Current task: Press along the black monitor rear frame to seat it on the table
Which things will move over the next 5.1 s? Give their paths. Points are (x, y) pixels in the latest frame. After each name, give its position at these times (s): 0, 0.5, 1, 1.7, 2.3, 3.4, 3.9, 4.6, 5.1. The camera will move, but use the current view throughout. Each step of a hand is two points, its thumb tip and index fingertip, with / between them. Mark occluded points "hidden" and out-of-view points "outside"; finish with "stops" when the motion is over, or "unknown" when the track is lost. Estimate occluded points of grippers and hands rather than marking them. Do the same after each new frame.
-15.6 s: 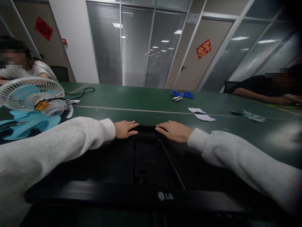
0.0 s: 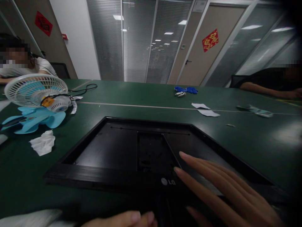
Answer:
right hand: (196, 196)/(181, 174) (188, 206)/(168, 184) (191, 202)/(176, 191) (190, 204)/(174, 191) (186, 201)/(172, 184) unknown

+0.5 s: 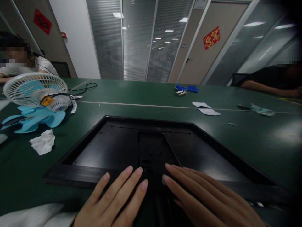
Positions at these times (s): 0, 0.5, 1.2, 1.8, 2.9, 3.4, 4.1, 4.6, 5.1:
left hand: (132, 203)/(144, 186) (137, 205)/(149, 191) stops
right hand: (189, 207)/(170, 185) (193, 202)/(178, 193) (191, 205)/(175, 192) (187, 201)/(173, 185) unknown

